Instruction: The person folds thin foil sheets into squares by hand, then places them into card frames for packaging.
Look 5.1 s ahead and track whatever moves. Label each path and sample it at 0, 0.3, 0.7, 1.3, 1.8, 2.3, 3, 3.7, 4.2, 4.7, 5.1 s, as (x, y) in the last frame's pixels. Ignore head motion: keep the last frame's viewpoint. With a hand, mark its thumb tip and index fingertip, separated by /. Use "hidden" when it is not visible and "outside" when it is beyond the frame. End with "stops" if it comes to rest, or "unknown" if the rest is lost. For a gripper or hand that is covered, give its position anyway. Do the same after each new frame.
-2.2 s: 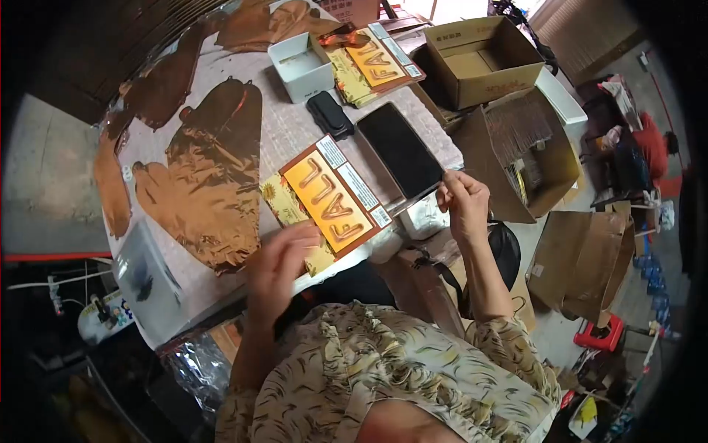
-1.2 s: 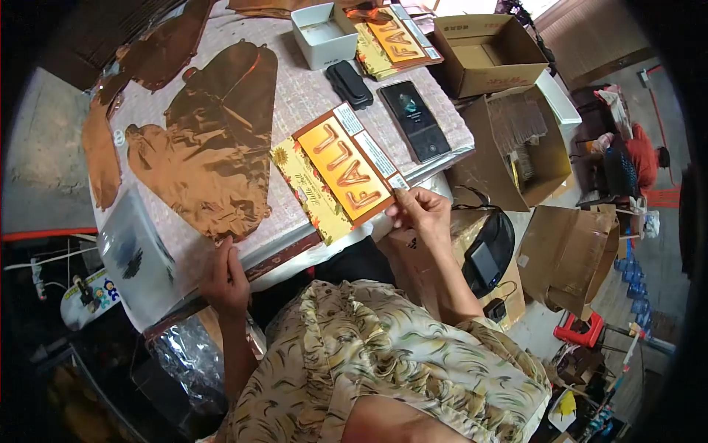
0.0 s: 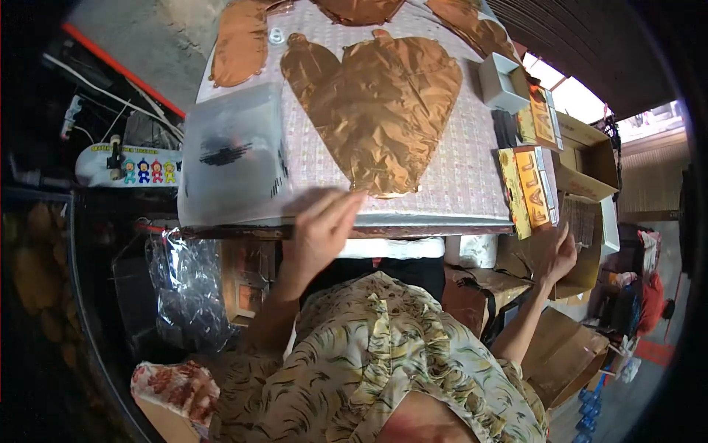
yellow FALL packaging card: (530, 189) (531, 187) (533, 181) (556, 183) (548, 185) (530, 157) (576, 189) (465, 132) (457, 127) (470, 141) (544, 195)
left hand: (358, 206)/(361, 192) (319, 137)/(320, 122) (345, 119)/(346, 103) (346, 118)/(349, 111) (343, 117)/(346, 111) (327, 108)/(329, 101) (382, 126)/(386, 122) (437, 138)/(435, 121) (432, 121)/(428, 114) (450, 133)/(447, 127) (519, 202)/(518, 197)
right hand: (562, 225)/(557, 225) (408, 171)/(416, 133) (497, 197)/(520, 174) (531, 186)/(537, 191) (522, 169)/(527, 173) (510, 171)/(522, 164) (572, 237)/(585, 218) (528, 202)/(555, 197) (521, 183)/(546, 185) (541, 185)/(555, 181) (567, 223)/(561, 225)

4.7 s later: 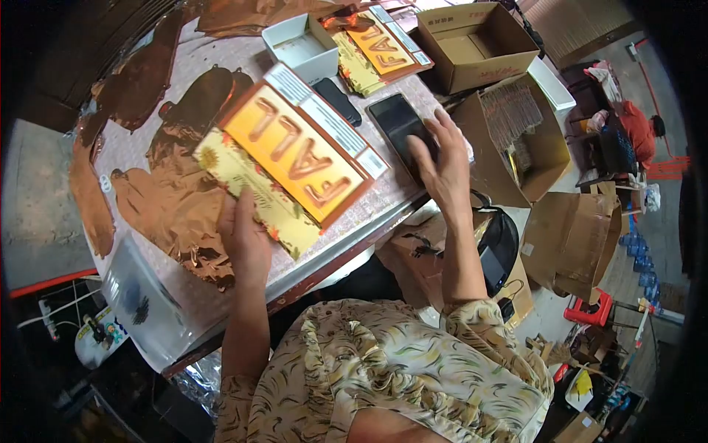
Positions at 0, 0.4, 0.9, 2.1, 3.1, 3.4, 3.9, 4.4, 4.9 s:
yellow FALL packaging card: (291, 158) (424, 146) (411, 137) stops
copper foil sheet with side lobe: (177, 194) (177, 194) (177, 194) (177, 194) (201, 189) (204, 189) (207, 186) (214, 179) (214, 179)
left hand: (243, 192)/(246, 177) (372, 205)/(377, 189) (198, 283)/(200, 272) (116, 203)/(108, 206) (171, 184)/(178, 194) (175, 187)/(176, 192) (164, 190)/(167, 193) (182, 228)/(163, 213) (176, 231)/(160, 216)
right hand: (412, 140)/(432, 118) (478, 161)/(471, 167) (451, 147)/(466, 128) (219, 203)/(208, 167) stops

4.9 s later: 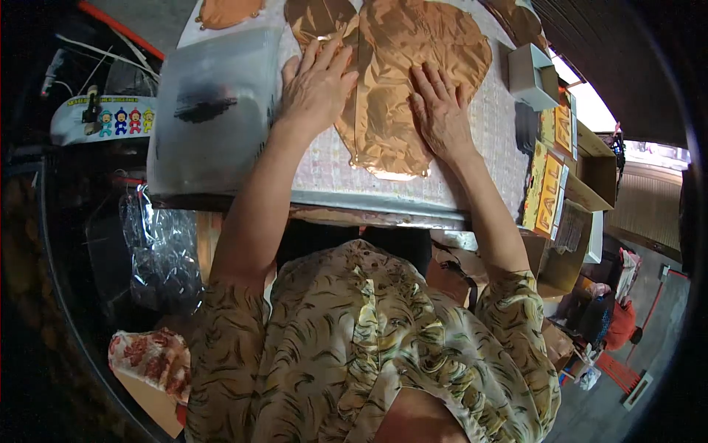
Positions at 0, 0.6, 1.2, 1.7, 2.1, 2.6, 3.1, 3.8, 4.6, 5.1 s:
copper foil sheet with narrow neck: (505, 8) (505, 8) (505, 8) (505, 8) (506, 16) (502, 16) (516, 22) hidden outside (468, 59)
left hand: (353, 76)/(348, 49) (384, 67)/(380, 39) (405, 58)/(402, 32) (577, 69)/(578, 66) (560, 79)/(556, 68) (553, 65)/(549, 57) (562, 15)/(556, 4) unknown
right hand: (414, 96)/(417, 67) (415, 97)/(420, 68) (417, 97)/(430, 69) (581, 110)/(585, 99) (571, 95)/(574, 81) (573, 89)/(577, 79) (545, 56)/(542, 56) (557, 48)/(556, 55) unknown

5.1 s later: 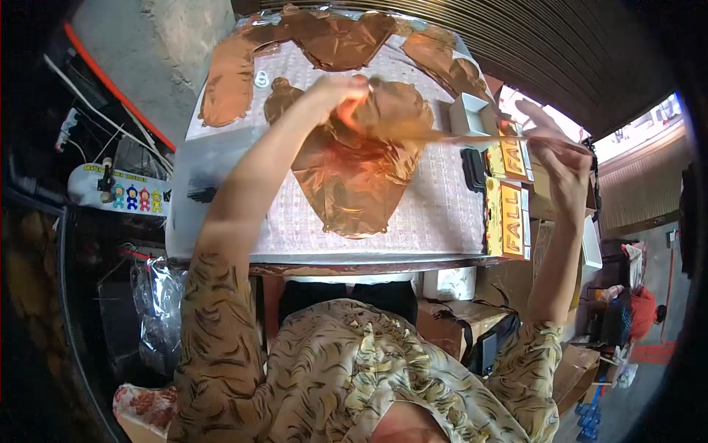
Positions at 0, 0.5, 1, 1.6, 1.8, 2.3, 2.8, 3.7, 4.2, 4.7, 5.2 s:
copper foil sheet with narrow neck: (404, 127) (402, 135) (381, 144) (377, 153) (379, 152) (372, 151) stops
left hand: (367, 93)/(367, 91) (371, 63)/(370, 57) (313, 140)/(313, 135) (318, 151)/(321, 143) (318, 160)/(321, 148) (319, 159)/(320, 148) (320, 160)/(320, 146) (321, 158)/(316, 146) (319, 157)/(319, 142) (329, 160)/(328, 143) (326, 161)/(325, 145)
right hand: (535, 146)/(527, 129) (420, 212)/(419, 199) (393, 211)/(389, 198) (376, 167)/(375, 140) (365, 171)/(363, 146) (347, 172)/(351, 145) stops

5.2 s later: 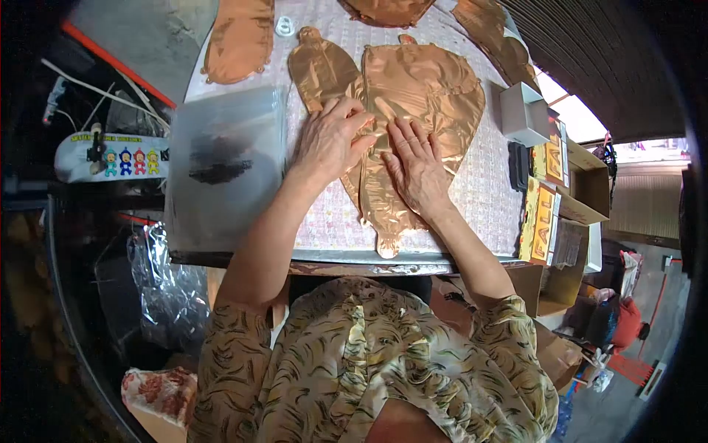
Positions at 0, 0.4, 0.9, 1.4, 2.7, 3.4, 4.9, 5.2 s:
copper foil sheet with side lobe: (343, 94) (341, 116) (347, 109) (383, 108) (383, 127) (391, 126) stops
left hand: (369, 140)/(369, 120) (312, 112)/(291, 84) (350, 87)/(339, 74) (363, 99)/(373, 78) (374, 105)/(385, 87) (389, 134)/(391, 89) (369, 137)/(395, 95) (390, 147)/(396, 92)
right hand: (387, 155)/(395, 123) (388, 157)/(396, 125) (389, 155)/(397, 126) (387, 157)/(398, 126) (378, 183)/(375, 162) (386, 214)/(372, 191) (373, 202)/(355, 175) (376, 231)/(357, 201)

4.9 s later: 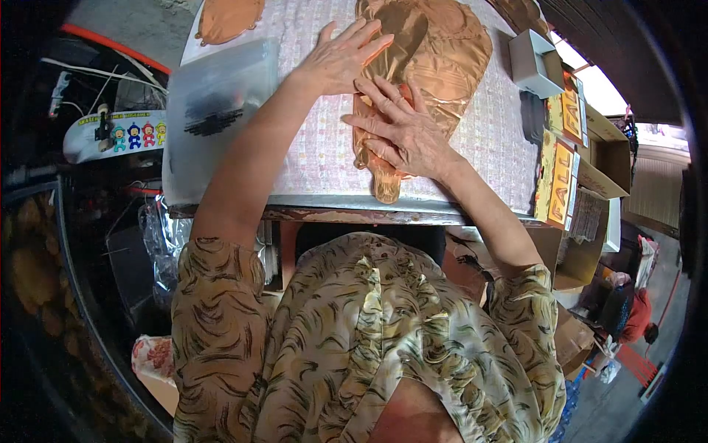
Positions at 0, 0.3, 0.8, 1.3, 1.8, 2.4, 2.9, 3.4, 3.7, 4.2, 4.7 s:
copper foil sheet with narrow neck: (424, 75) (424, 75) (424, 75) (424, 75) (424, 75) (424, 75) (424, 75) (419, 89) (419, 89) stops
left hand: (367, 83)/(391, 38) (388, 90)/(390, 35) (387, 88)/(390, 36) (391, 91)/(395, 38) (389, 90)/(399, 38) (414, 28)/(421, 14) (419, 32)/(423, 15) (416, 31)/(424, 17) (416, 33)/(424, 20) (417, 35)/(414, 20) (420, 36)/(415, 19)
right hand: (368, 143)/(347, 115) (371, 173)/(350, 142) (374, 154)/(354, 121) (377, 159)/(360, 133) (379, 154)/(364, 130) (378, 156)/(368, 129) (380, 153)/(366, 128) (471, 20)/(484, 31) (462, 12)/(470, 21) (454, 20)/(444, 4) (444, 52)/(431, 29)

